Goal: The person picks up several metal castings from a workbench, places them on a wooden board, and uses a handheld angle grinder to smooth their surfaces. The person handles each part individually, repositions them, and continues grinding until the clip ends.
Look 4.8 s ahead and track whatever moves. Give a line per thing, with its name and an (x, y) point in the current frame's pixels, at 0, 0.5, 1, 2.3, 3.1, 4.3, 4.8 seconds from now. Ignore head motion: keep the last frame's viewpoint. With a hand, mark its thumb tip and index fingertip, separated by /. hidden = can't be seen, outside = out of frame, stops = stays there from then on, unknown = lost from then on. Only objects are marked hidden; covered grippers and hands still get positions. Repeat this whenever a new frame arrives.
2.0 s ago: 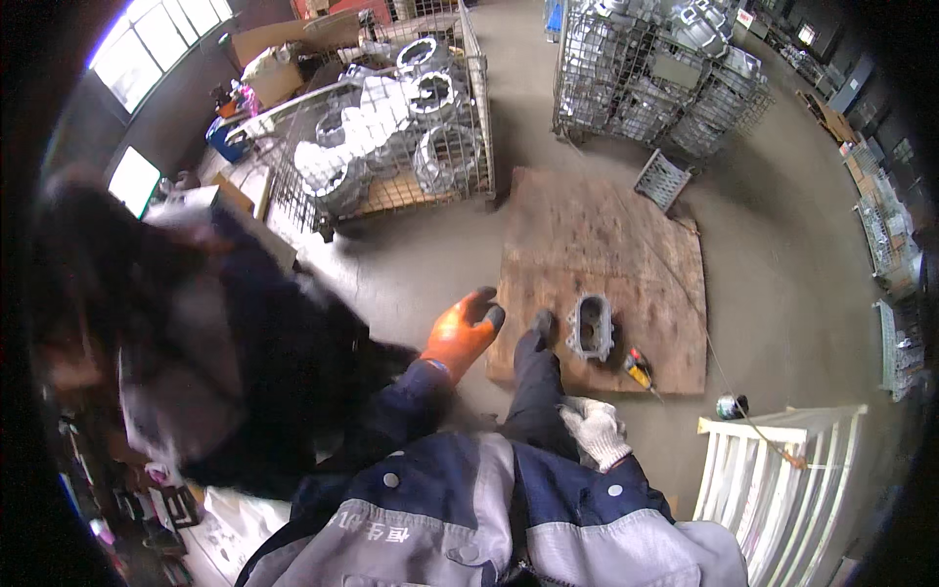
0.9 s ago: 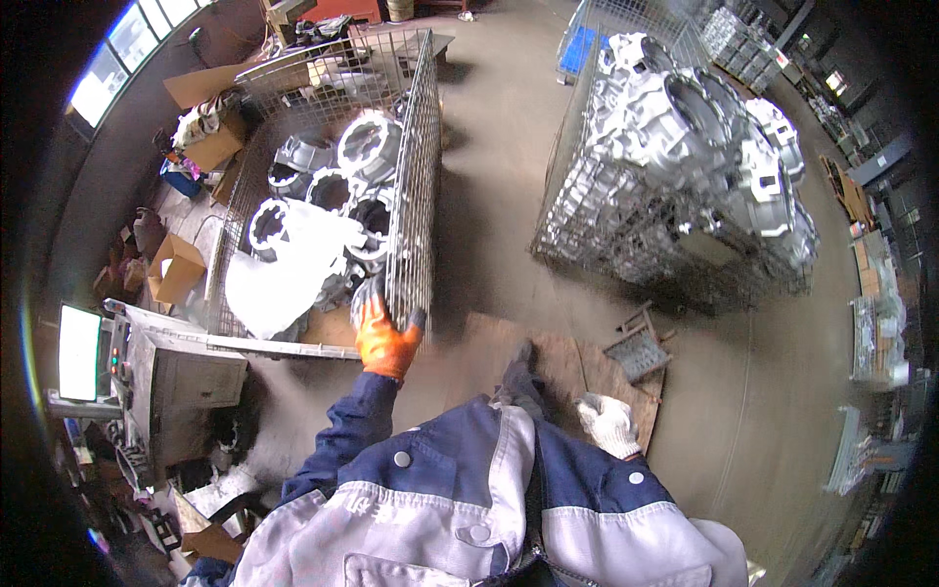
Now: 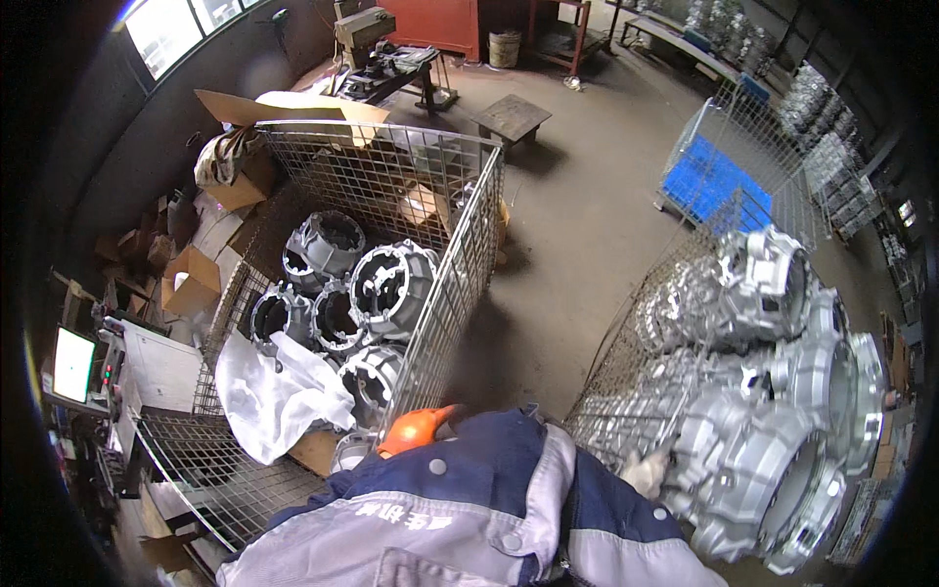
machined steel pillow-block housing: hidden hidden hidden (393, 68) (393, 68) (397, 46) (424, 61)
left hand: (453, 440)/(457, 410) (512, 312)/(522, 291) (568, 201)/(568, 196) (491, 166)/(483, 181) (469, 122)/(467, 135) (413, 68)/(412, 76) (433, 67)/(422, 69)
right hand: (634, 453)/(673, 443) (662, 346)/(684, 339) (659, 234)/(669, 231) (482, 71)/(484, 74) (409, 81)/(409, 83) (415, 46)/(407, 51) (446, 50)/(435, 53)

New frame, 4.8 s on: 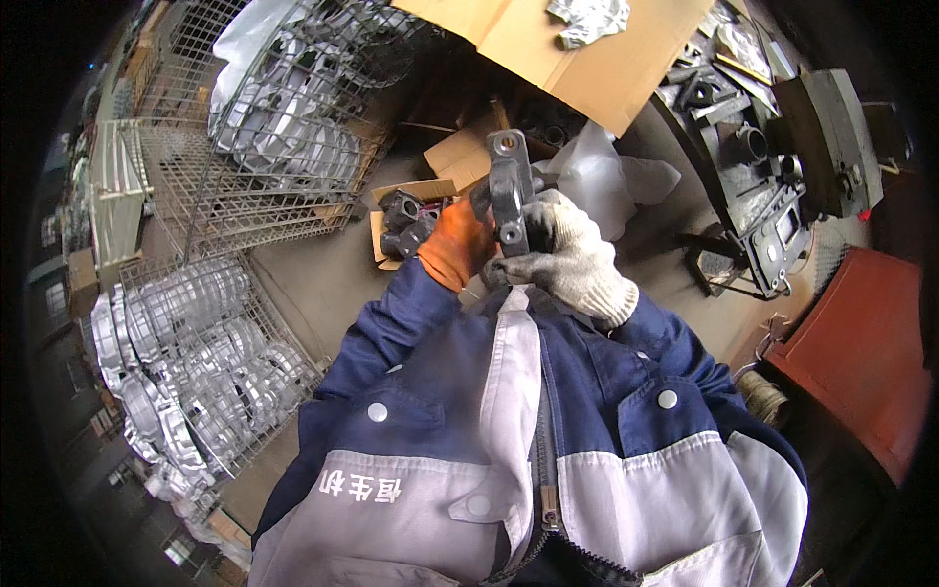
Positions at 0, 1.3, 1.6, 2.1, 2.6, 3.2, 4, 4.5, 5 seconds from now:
machined steel pillow-block housing: (509, 191) (379, 242) (383, 232) (382, 232) (333, 299) (248, 413) (221, 369) (225, 337) (315, 326)
left hand: (515, 216)/(522, 186) (369, 244)/(386, 215) (370, 230)/(397, 219) (367, 251)/(363, 237) (294, 356)/(325, 313) (242, 428)/(263, 397) (221, 380)/(209, 366) (226, 350)/(223, 332) (289, 331)/(266, 285)
right hand: (507, 267)/(515, 230) (454, 161)/(442, 157) (441, 164)/(432, 151) (401, 184)/(392, 198) (351, 280)/(344, 293) (248, 381)/(240, 424) (238, 345)/(232, 348) (238, 332)/(239, 329) (320, 298)/(314, 303)

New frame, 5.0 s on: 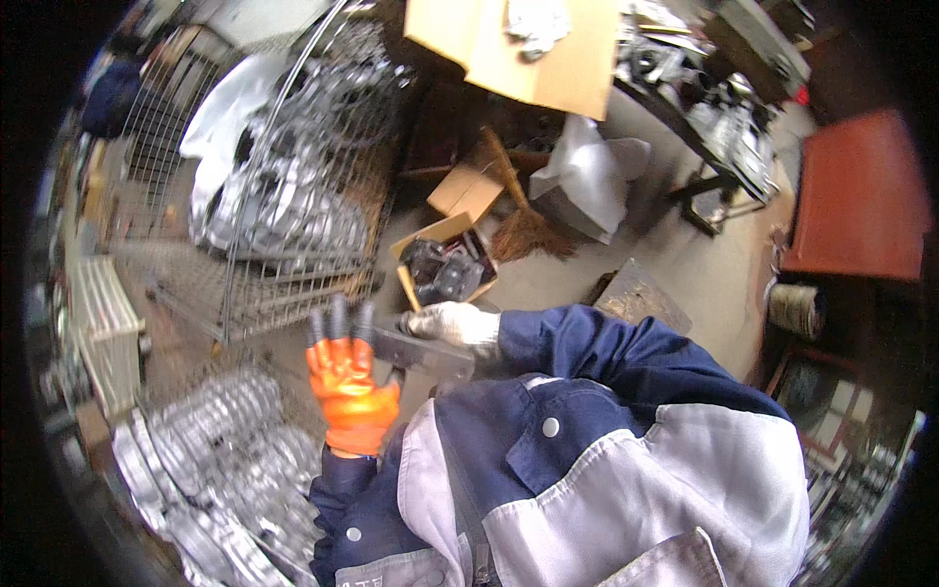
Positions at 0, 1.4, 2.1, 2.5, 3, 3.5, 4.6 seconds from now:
machined steel pillow-block housing: (421, 357) (566, 220) (557, 222) (554, 224) (555, 227) (519, 244) (580, 104)
dark steel pillow-block housing: hidden (654, 51) (647, 59) (657, 36) (643, 34) (613, 73) (662, 81)
left hand: (392, 371)/(357, 319) (565, 225)/(549, 219) (565, 227)/(550, 229) (562, 229)/(545, 231) (555, 236)/(534, 233) (525, 257)/(500, 254) (588, 112)/(571, 111)
right hand: (412, 329)/(402, 341) (628, 66)/(629, 63) (651, 65)/(652, 65) (661, 54)/(656, 46) (647, 62)/(613, 50) (616, 105)/(598, 97) (662, 94)/(628, 89)

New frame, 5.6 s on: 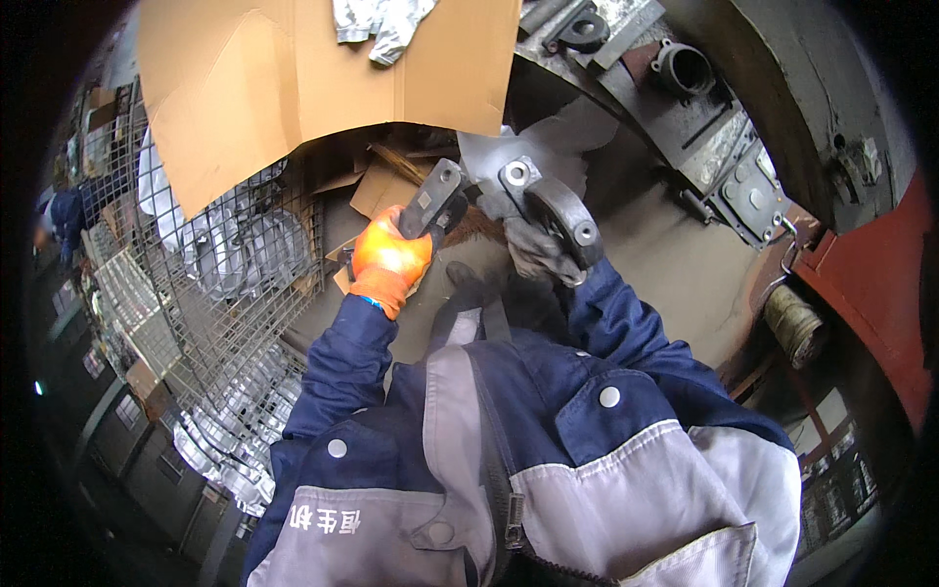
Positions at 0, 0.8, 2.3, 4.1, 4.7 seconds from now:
machined steel pillow-block housing: (434, 201) (441, 174) (304, 467) (211, 442) (164, 405)
dark steel pillow-block housing: (555, 217) (581, 223) (297, 465) (202, 438) (157, 400)
left hand: (431, 230)/(418, 223) (423, 203)/(403, 191) (289, 468)/(290, 446) (211, 444)/(208, 433) (157, 410)/(159, 398)
right hand: (572, 195)/(494, 189) (564, 206)/(535, 216) (296, 463)/(291, 456) (210, 446)/(207, 434) (153, 393)/(163, 405)

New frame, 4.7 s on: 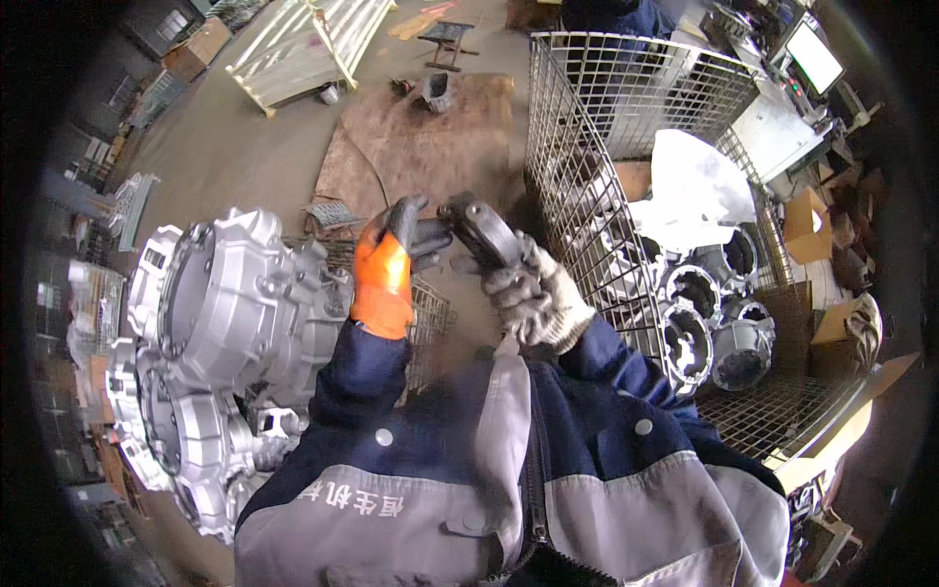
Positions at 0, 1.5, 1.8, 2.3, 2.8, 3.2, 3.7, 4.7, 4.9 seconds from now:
machined steel pillow-block housing: (421, 238) (401, 60) (398, 57) (377, 71) (330, 107) (334, 91) (330, 26) (293, 21) (298, 10)
dark steel pillow-block housing: (484, 238) outside outside (479, 31) (499, 66) (487, 50) (457, 28) (416, 3) outside
left hand: (403, 203)/(420, 201) (383, 57)/(390, 57) (390, 61)/(393, 61) (363, 71)/(370, 69) (325, 111)/(327, 110) (322, 95)/(328, 97) (326, 27)/(319, 30) (290, 21)/(288, 23) (293, 9)/(294, 12)
right hand: (523, 233)/(468, 265) outside outside (488, 20)/(472, 23) (497, 55)/(481, 60) (483, 42)/(470, 48) (453, 19)/(442, 23) outside outside

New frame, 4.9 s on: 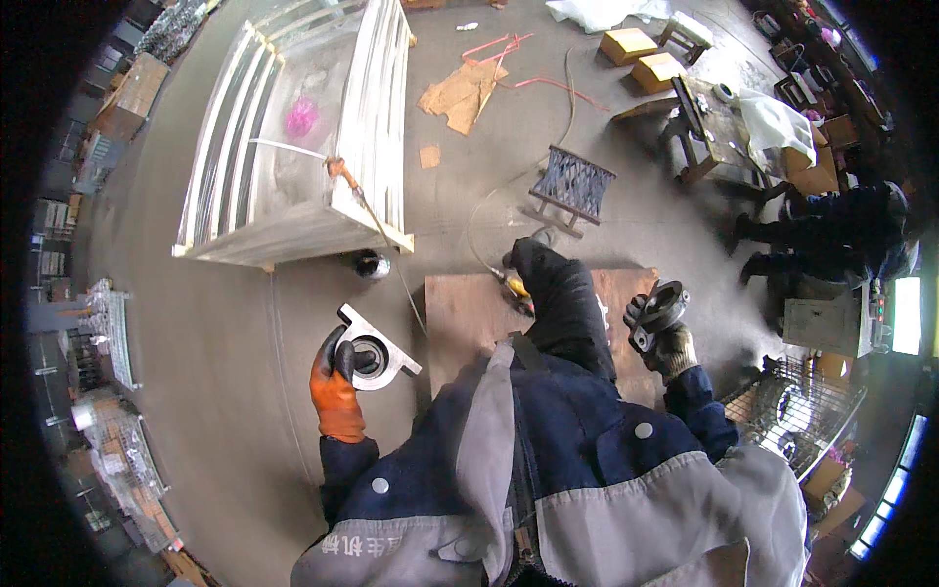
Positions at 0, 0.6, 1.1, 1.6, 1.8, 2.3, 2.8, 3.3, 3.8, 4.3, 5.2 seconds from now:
machined steel pillow-block housing: (373, 354) (541, 86) (677, 78) (690, 160) (695, 188) (667, 245) (639, 252) (638, 284) (645, 287) stops
dark steel pillow-block housing: (660, 313) (659, 242) (585, 311) (521, 278) (541, 270) (570, 246) (582, 257) (608, 287) (608, 286) (612, 289) (615, 303)
gray oval aluminum gearbox casing: (589, 326) (589, 326) (589, 326) (589, 326) (589, 326) (589, 326) (589, 326) (589, 326) (568, 359) (576, 356) (576, 356)
left hand: (349, 346)/(345, 330) (529, 69)/(531, 67) (687, 69)/(693, 82) (718, 147)/(700, 172) (727, 178)/(702, 206) (681, 247)/(672, 246) (643, 255)/(642, 258) (644, 284)/(642, 291) (598, 270)/(610, 281) (607, 277)/(610, 282) (598, 280)/(610, 291)
right hand: (659, 308)/(645, 300) (669, 233)/(654, 222) (598, 310)/(598, 298) (518, 282)/(525, 275) (543, 278)/(551, 267) (564, 253)/(570, 255) (583, 260)/(576, 261) (575, 330)/(558, 343) (542, 376)/(533, 377) (497, 271)/(490, 288) (512, 286)/(509, 294)

